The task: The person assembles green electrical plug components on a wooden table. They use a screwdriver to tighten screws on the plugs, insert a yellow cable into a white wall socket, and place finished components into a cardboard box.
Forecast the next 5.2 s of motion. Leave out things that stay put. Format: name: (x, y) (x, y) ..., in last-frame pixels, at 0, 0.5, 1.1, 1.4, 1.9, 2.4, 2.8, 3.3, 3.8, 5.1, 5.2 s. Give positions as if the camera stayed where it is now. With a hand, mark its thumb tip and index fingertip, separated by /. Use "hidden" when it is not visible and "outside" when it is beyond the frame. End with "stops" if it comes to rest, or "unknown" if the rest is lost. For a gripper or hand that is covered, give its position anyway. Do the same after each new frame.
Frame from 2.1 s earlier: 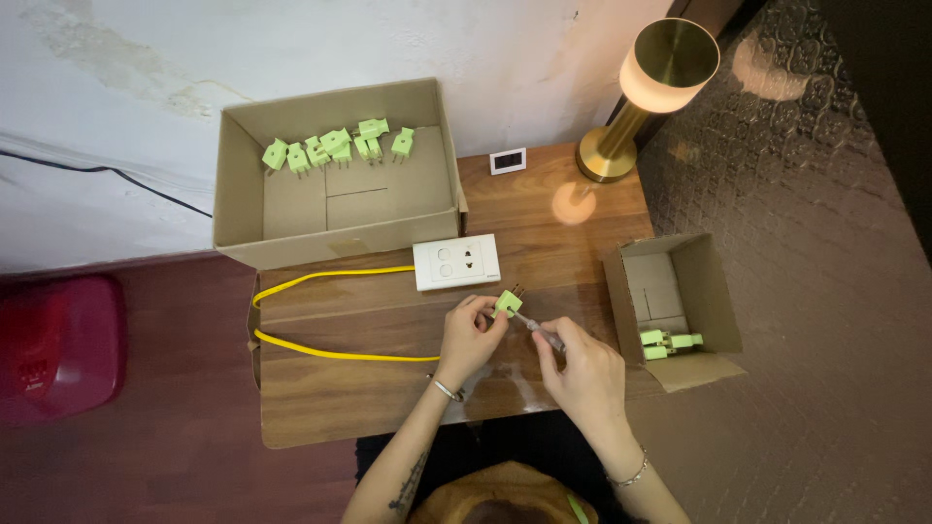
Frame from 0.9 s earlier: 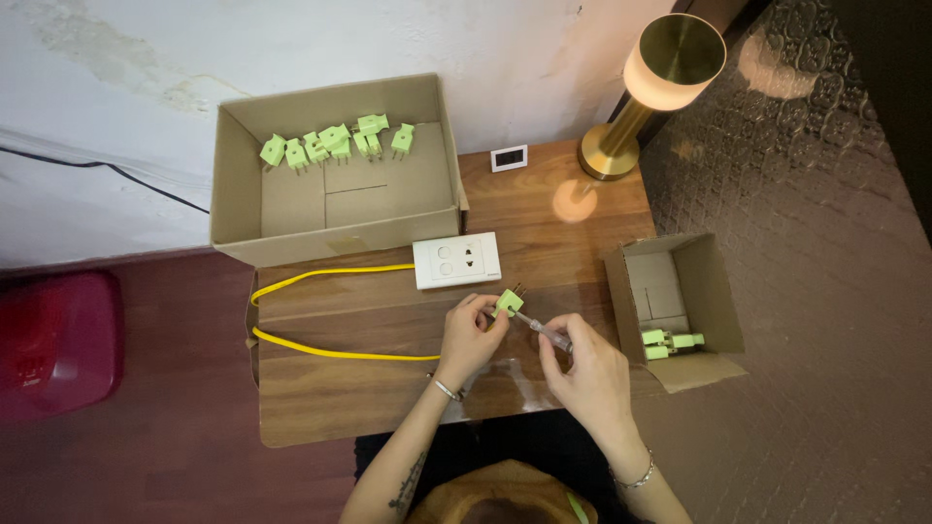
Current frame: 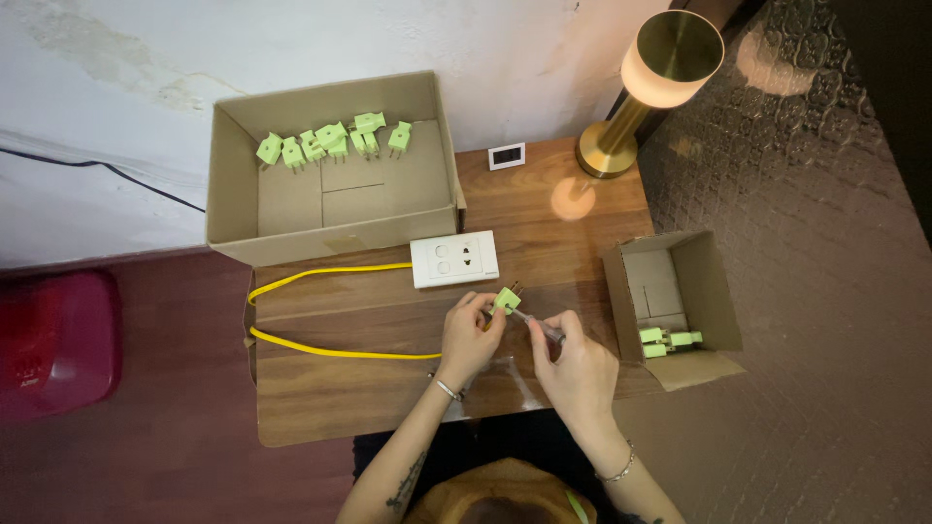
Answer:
green plug on yellow cable: (507, 300) (506, 300) (508, 301) (508, 302) (509, 303) (506, 295) (485, 263) (468, 249) stops
clear-handled screwdriver: (540, 325) (541, 326) (558, 328) (554, 283) (547, 272) (544, 279) stops
left hand: (501, 313)/(502, 302) (501, 312)/(502, 303) (499, 313)/(504, 304) (500, 314)/(501, 303) (501, 315)/(503, 304) (496, 313)/(486, 309) (498, 318)/(491, 327) (461, 274)/(438, 251) stops
right hand: (534, 329)/(550, 333) (535, 327)/(553, 335) (561, 330)/(571, 335) (567, 300)/(573, 296) (550, 290)/(559, 283) (510, 316)/(494, 301) (490, 270)/(478, 255) (462, 261)/(465, 243) stops

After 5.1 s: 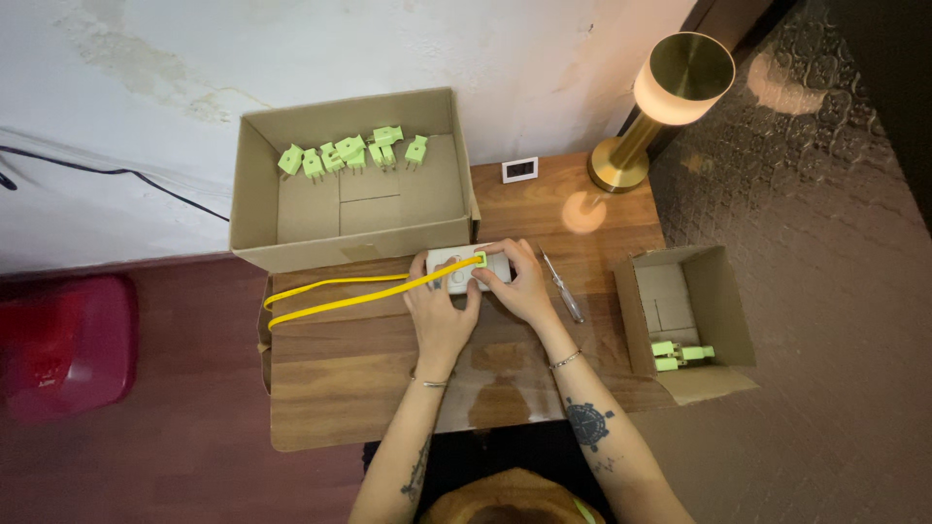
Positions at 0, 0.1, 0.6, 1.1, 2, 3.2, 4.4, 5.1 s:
left hand: (474, 282)/(454, 262) (473, 281)/(453, 262) (452, 274)/(443, 261) (454, 272)/(431, 267) (472, 280)/(448, 259) stops

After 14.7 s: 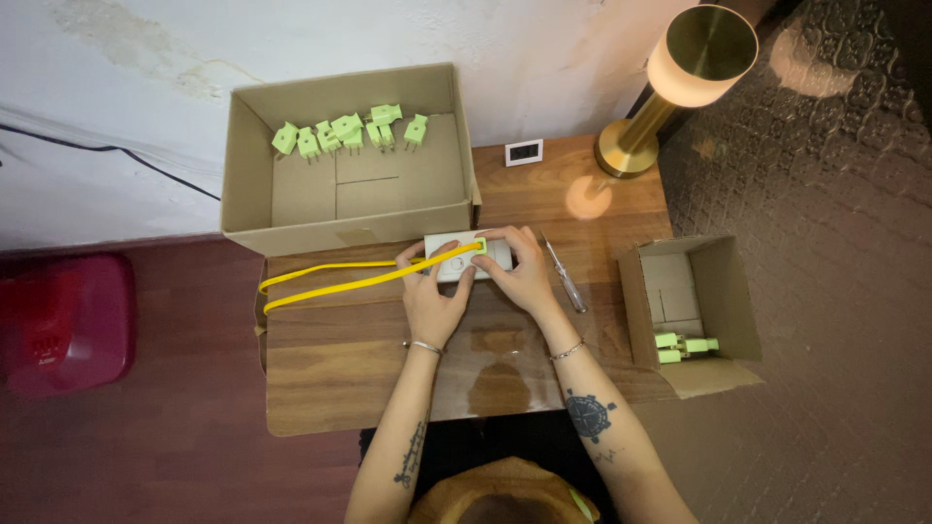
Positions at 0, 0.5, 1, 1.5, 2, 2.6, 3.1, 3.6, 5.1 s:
left hand: (474, 268)/(455, 244) (474, 269)/(457, 245) (472, 266)/(458, 243) (471, 266)/(459, 244) (472, 266)/(465, 243) (471, 266)/(448, 239) (455, 259)/(440, 238) (457, 259)/(440, 240) (472, 267)/(452, 240)

